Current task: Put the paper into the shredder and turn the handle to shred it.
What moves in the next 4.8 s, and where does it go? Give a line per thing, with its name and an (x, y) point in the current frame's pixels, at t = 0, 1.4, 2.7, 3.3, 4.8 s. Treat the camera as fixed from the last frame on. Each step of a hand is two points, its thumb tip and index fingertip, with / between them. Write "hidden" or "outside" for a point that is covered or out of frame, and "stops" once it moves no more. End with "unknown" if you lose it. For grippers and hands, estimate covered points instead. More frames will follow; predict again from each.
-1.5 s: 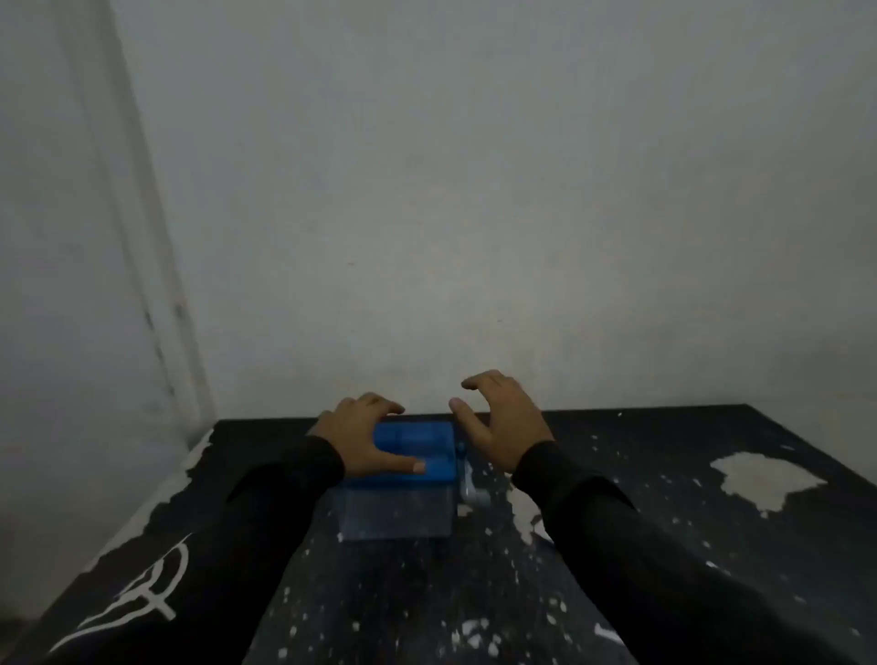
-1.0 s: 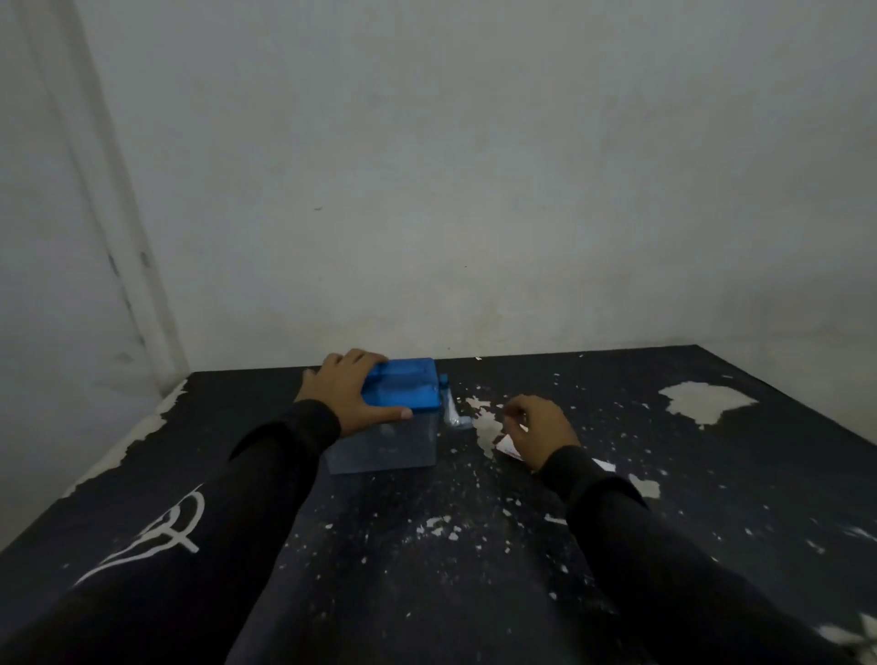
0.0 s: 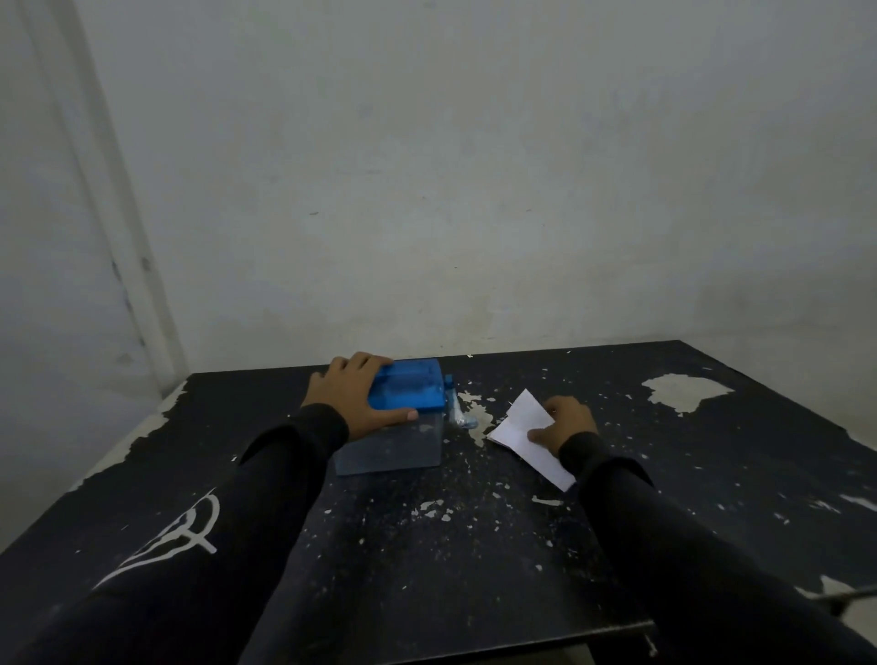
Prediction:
white paper slip: (530, 435) (351, 322) (348, 334) (352, 337) (366, 349)
left hand: (415, 411)/(391, 364) (360, 360)/(358, 351) (350, 361)/(340, 341) (351, 371)/(350, 355) (396, 393)/(370, 369)
right hand: (531, 434)/(542, 416) (391, 363)/(402, 326) (417, 406)/(451, 363) (442, 377)/(457, 391) (467, 399)/(464, 426)

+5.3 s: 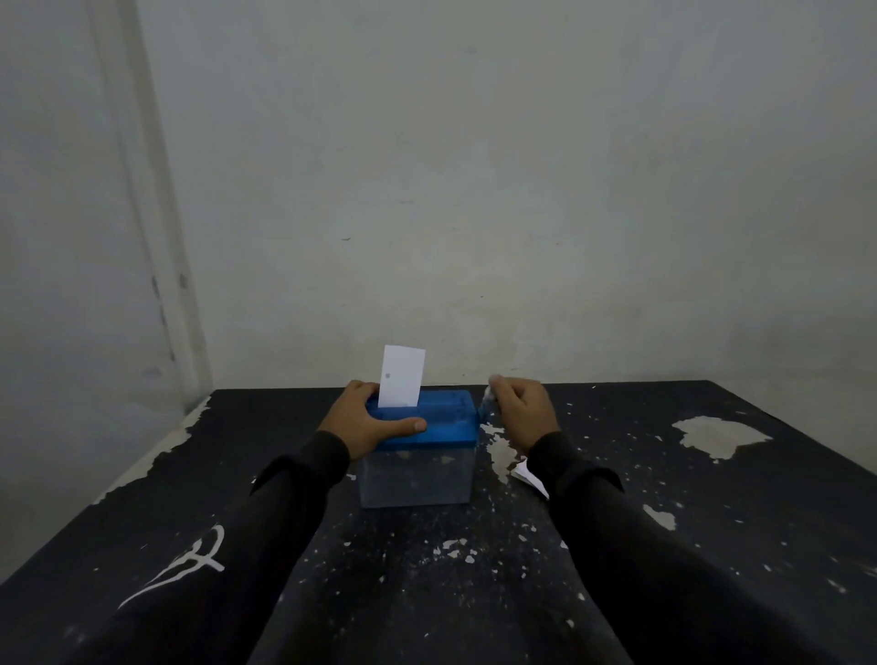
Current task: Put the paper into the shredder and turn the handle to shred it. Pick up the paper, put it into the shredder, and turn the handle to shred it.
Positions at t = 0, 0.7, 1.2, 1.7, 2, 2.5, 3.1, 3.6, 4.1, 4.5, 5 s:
right hand: (495, 380)/(492, 409) (483, 374)/(482, 400) (499, 428)/(490, 458) (491, 360)/(492, 376) (483, 350)/(485, 364) (487, 420)/(487, 438) (506, 397)/(504, 414) (487, 352)/(488, 364) (490, 412)/(484, 421) (500, 420)/(503, 435) (491, 374)/(500, 394)

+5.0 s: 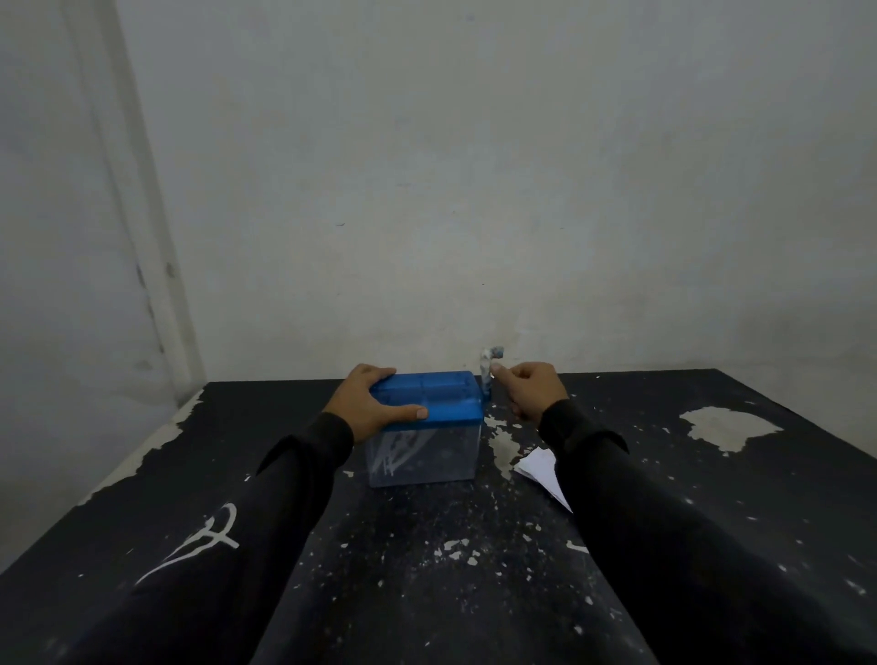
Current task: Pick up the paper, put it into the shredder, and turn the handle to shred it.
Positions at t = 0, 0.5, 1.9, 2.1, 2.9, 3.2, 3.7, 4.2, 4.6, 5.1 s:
blue-lidded hand-crank paper shredder: (423, 428) (424, 425) (424, 425) (417, 415) (407, 381) (404, 391) (400, 404) (398, 412) stops
stack of paper slips: (543, 474) (575, 494) (566, 483) (537, 449) (470, 384) (466, 398) (467, 424) stops
white paper slip with writing: hidden hidden hidden hidden hidden hidden (473, 407) (488, 401) (466, 340) (385, 328)
left hand: (426, 408)/(396, 373) (425, 408)/(396, 370) (424, 405)/(394, 369) (418, 396)/(389, 362) (407, 364)/(386, 340) (403, 374)/(383, 347) (398, 385)/(375, 355) (397, 391)/(376, 360) (401, 388)/(380, 355) (383, 352)/(384, 340)
right hand: (494, 367)/(504, 387) (551, 491)/(567, 454) (540, 473)/(560, 452) (519, 442)/(536, 425) (474, 408)/(490, 397) (493, 405)/(496, 406) (483, 420)/(498, 410) (491, 389)/(508, 388) (476, 326)/(484, 330) (409, 341)/(413, 316)

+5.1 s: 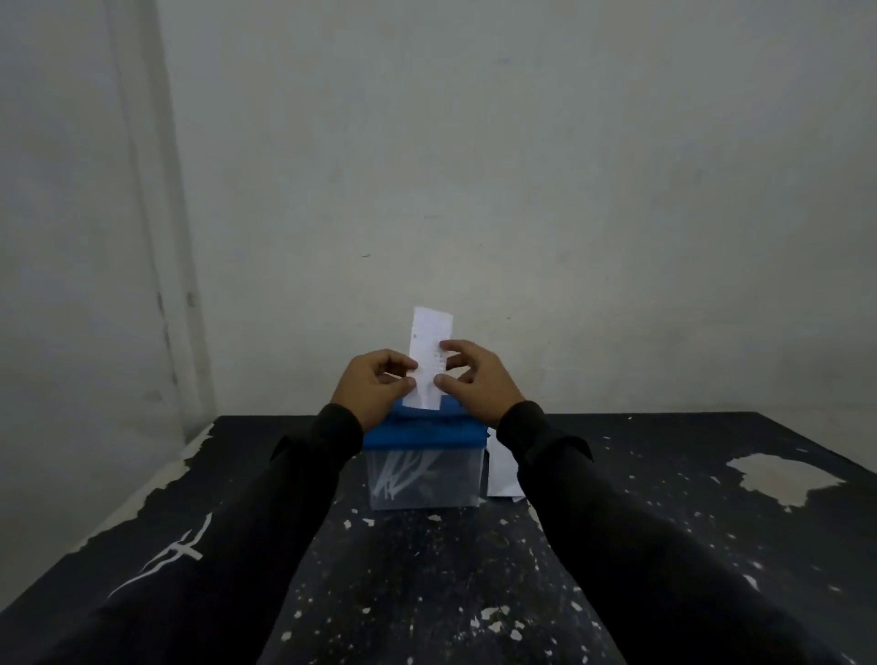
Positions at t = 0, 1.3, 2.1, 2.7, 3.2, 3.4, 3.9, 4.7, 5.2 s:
white paper slip with writing: (428, 358) (414, 370) (419, 404) (419, 404) (419, 404) (419, 404) (419, 404) (419, 404) hidden
left hand: (410, 386)/(412, 373) (415, 399)/(401, 383) (434, 415)/(414, 405) (428, 430)/(407, 412) (430, 428)/(408, 406) (431, 430)/(409, 401) (433, 432)/(409, 403) (434, 432)/(408, 395) (434, 432)/(406, 395)
right hand: (439, 375)/(442, 349) (438, 418)/(480, 426) (513, 385)/(509, 390) (500, 417)/(493, 430) (510, 440)/(511, 465) (515, 414)/(507, 434) (493, 377)/(494, 392) (510, 391)/(498, 416) (500, 394)/(496, 404)

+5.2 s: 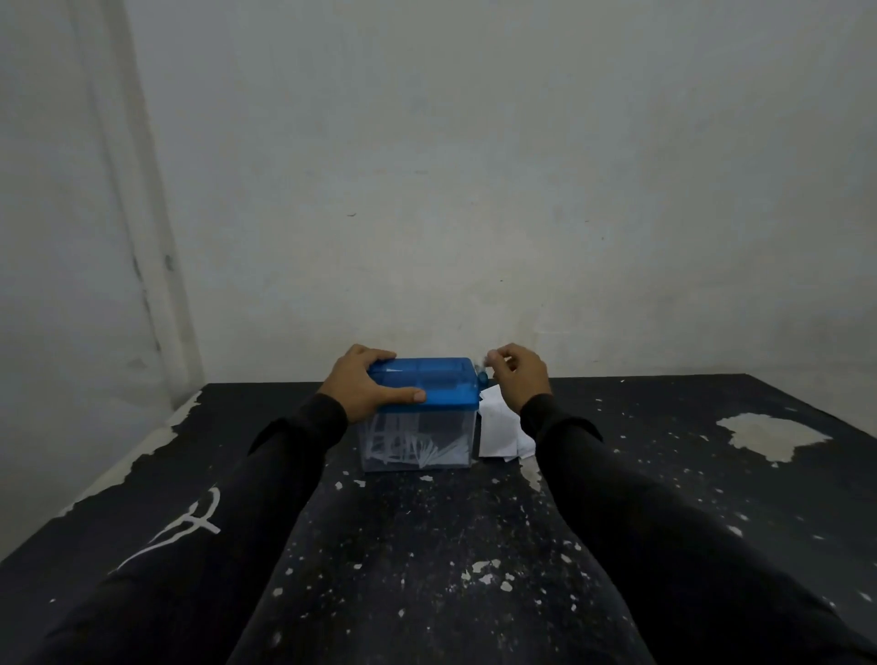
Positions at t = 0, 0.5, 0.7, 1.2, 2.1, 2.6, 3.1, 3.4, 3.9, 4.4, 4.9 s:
grayish printed paper slip: hidden hidden hidden (524, 403) (474, 335) (413, 318) (390, 319) (388, 320) (398, 323) (415, 348) (415, 348)
left hand: (424, 391)/(396, 357) (423, 390)/(396, 355) (424, 389)/(396, 355) (425, 391)/(395, 356) (415, 343)/(406, 314) (393, 348)/(391, 351) (384, 353)/(382, 362) (383, 354)/(380, 364) (386, 361)/(381, 370) (428, 380)/(410, 358) (429, 384)/(412, 362)
right hand: (492, 355)/(488, 365) (511, 403)/(508, 420) (491, 435)/(529, 420) (536, 409)/(532, 431) (502, 347)/(497, 334) (426, 332)/(444, 317) (429, 346)/(436, 346) (444, 376)/(460, 356) (447, 379)/(463, 356) (487, 348)/(488, 363) (488, 345)/(486, 348)

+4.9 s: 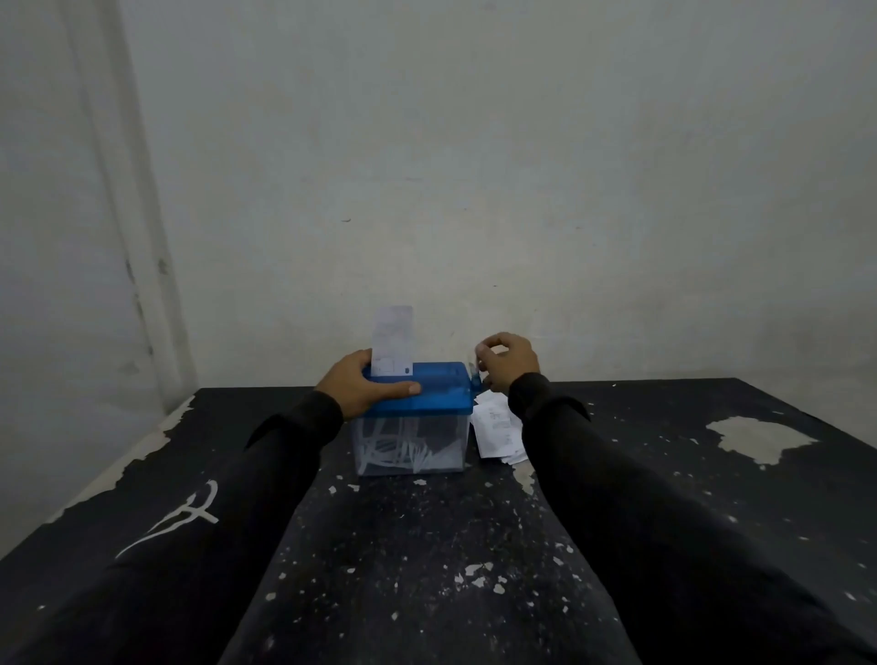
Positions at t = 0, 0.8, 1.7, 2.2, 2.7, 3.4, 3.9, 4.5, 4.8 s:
right hand: (481, 350)/(479, 353) (498, 402)/(499, 423) (482, 343)/(484, 352) (493, 407)/(492, 436) (491, 339)/(493, 347) (492, 405)/(485, 435) (499, 361)/(492, 383) (487, 374)/(485, 386) (512, 401)/(511, 409)

